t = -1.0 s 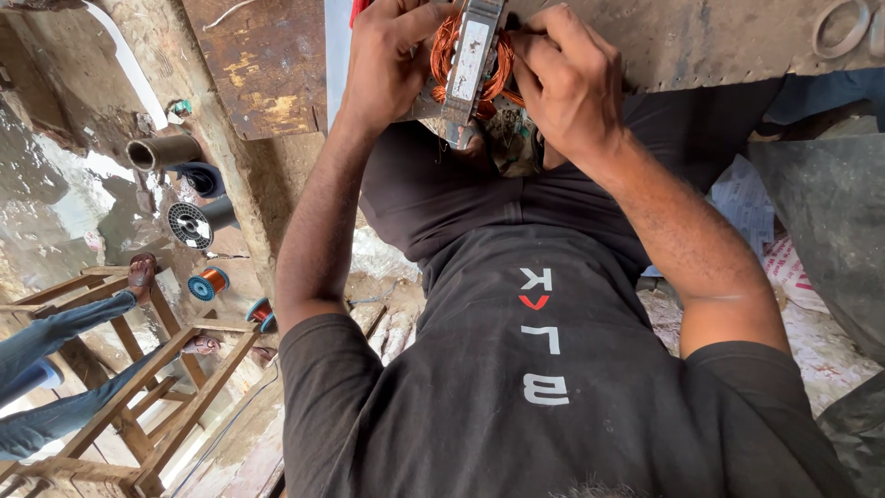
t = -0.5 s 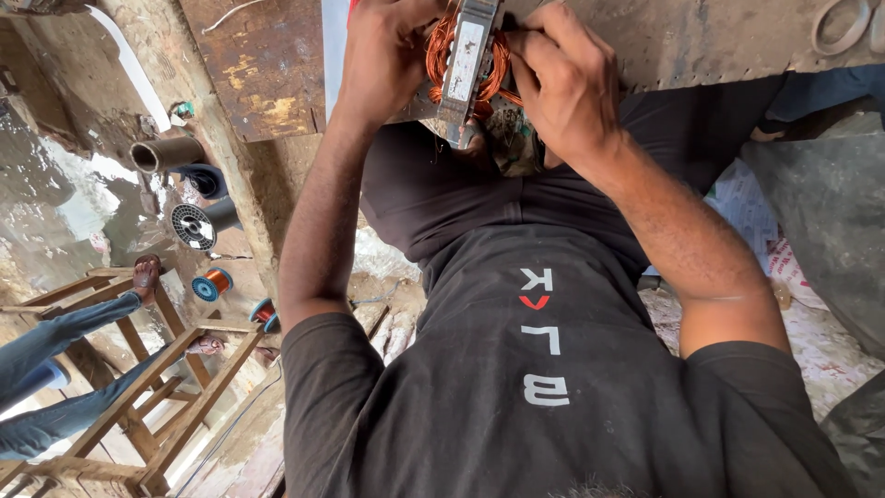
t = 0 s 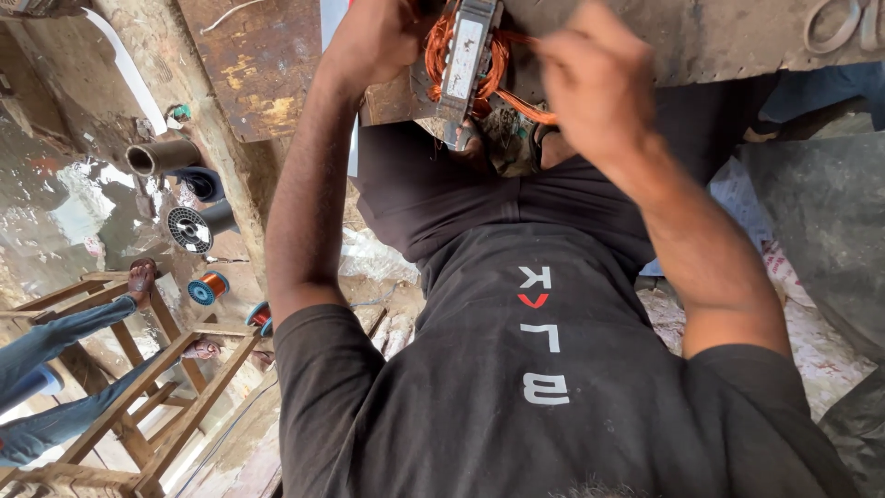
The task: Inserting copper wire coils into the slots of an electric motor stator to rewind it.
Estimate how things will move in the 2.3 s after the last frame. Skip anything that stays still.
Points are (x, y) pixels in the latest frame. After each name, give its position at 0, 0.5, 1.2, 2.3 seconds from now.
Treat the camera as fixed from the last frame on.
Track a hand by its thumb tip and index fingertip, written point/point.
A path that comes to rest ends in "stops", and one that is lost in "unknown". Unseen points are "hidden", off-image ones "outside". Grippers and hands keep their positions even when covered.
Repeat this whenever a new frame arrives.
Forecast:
loose copper wire coil: (527, 91) (535, 95) (504, 73) (540, 98)
left hand: (432, 24)/(436, 13) (431, 43)/(443, 21) (451, 34)/(453, 33) (480, 51)/(473, 20)
right hand: (546, 56)/(546, 58) (563, 70)/(560, 62) (507, 108)/(497, 100) (585, 118)/(561, 112)

